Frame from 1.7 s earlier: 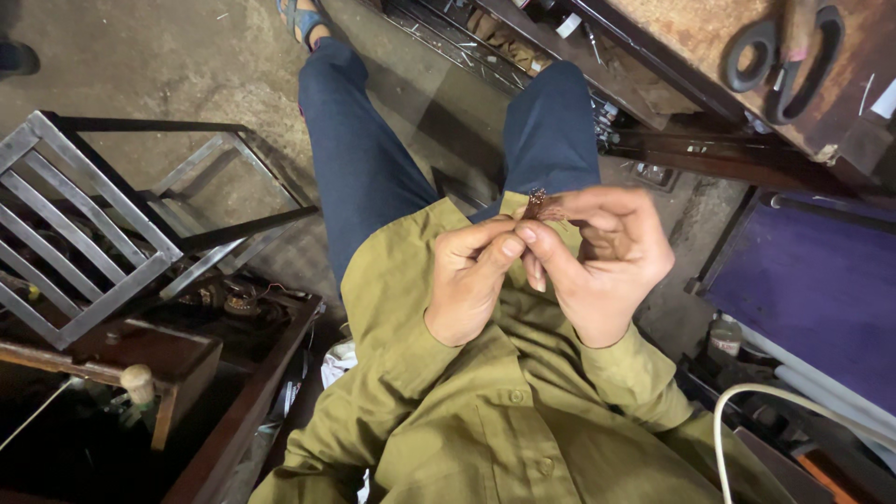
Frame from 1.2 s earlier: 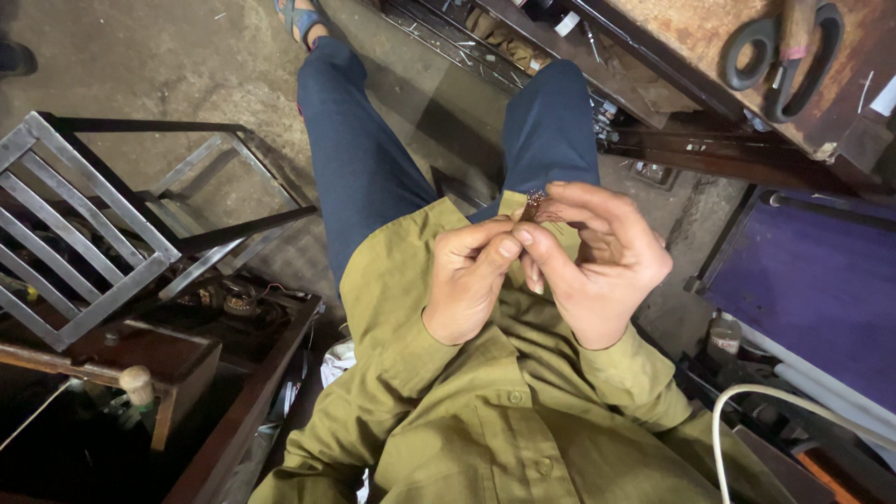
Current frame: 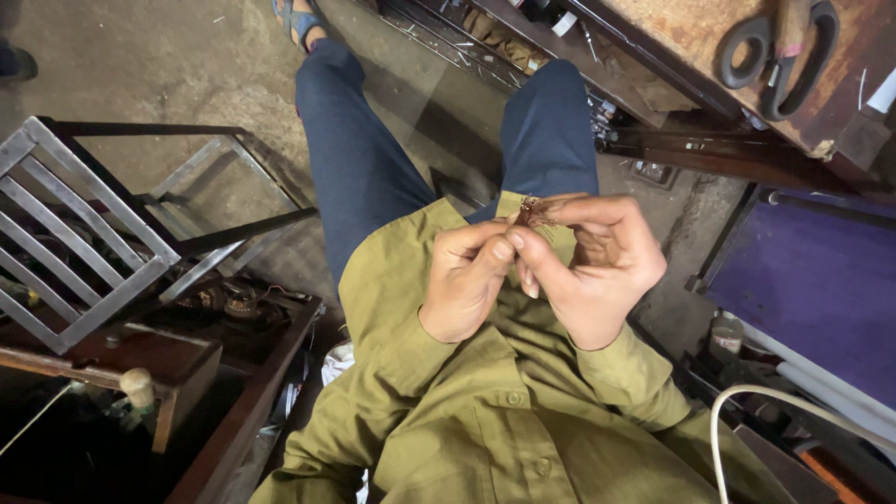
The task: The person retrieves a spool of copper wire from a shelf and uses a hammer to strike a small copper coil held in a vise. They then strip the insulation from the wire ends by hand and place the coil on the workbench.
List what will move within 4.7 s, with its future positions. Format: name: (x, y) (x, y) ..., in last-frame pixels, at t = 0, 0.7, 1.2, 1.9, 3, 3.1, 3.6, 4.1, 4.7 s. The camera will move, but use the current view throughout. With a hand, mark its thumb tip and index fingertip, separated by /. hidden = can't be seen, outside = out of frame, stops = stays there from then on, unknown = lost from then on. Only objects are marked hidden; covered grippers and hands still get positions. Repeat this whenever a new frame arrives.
small bundle of copper wires: (528, 214) (529, 212) (530, 214) (557, 235) (540, 214) (540, 214) (541, 213) (540, 212) (556, 226)
left hand: (501, 247)/(529, 241) (501, 246)/(528, 242) (500, 245)/(529, 241) (526, 258)/(539, 249) (517, 241)/(539, 244) (517, 241)/(539, 244) (520, 239)/(540, 239) (518, 238)/(539, 242) (527, 249)/(537, 241)
right hand: (523, 229)/(562, 207) (525, 228)/(559, 201) (527, 227)/(562, 191) (538, 239)/(579, 212) (533, 224)/(578, 201) (534, 224)/(581, 204) (535, 223)/(575, 193) (533, 223)/(572, 186) (538, 232)/(588, 212)

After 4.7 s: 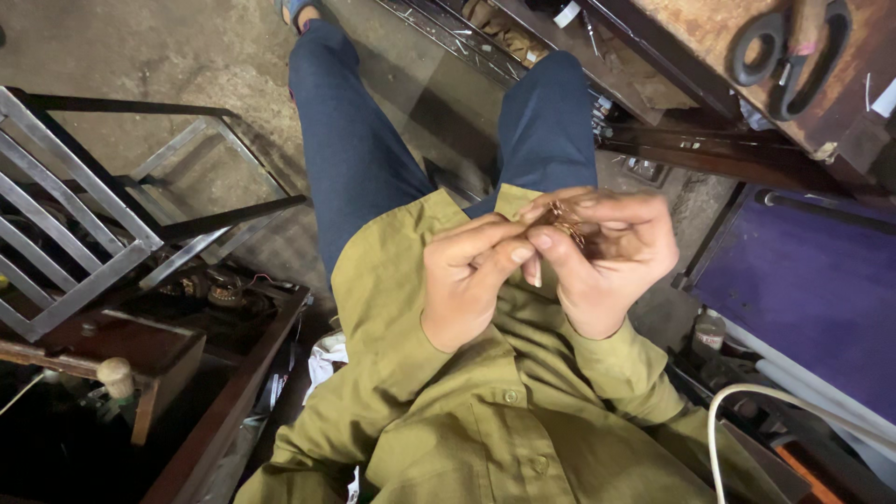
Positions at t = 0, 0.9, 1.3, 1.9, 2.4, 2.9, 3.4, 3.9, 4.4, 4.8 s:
small bundle of copper wires: (559, 221) (543, 204) (543, 204) (544, 203) (541, 201) (539, 201) (528, 204) (516, 208) stops
left hand: (528, 243)/(538, 235) (515, 231)/(538, 239) (516, 232)/(538, 234) (516, 230)/(539, 234) (516, 229)/(537, 239) (514, 230)/(534, 241) (501, 224)/(529, 229) (491, 222)/(519, 237) stops
right hand: (540, 227)/(592, 208) (536, 212)/(578, 201) (535, 212)/(571, 197) (535, 211)/(568, 187) (532, 212)/(573, 189) (531, 211)/(565, 186) (523, 211)/(550, 216) (514, 220)/(548, 176) (513, 221)/(550, 171) (514, 226)/(555, 185)

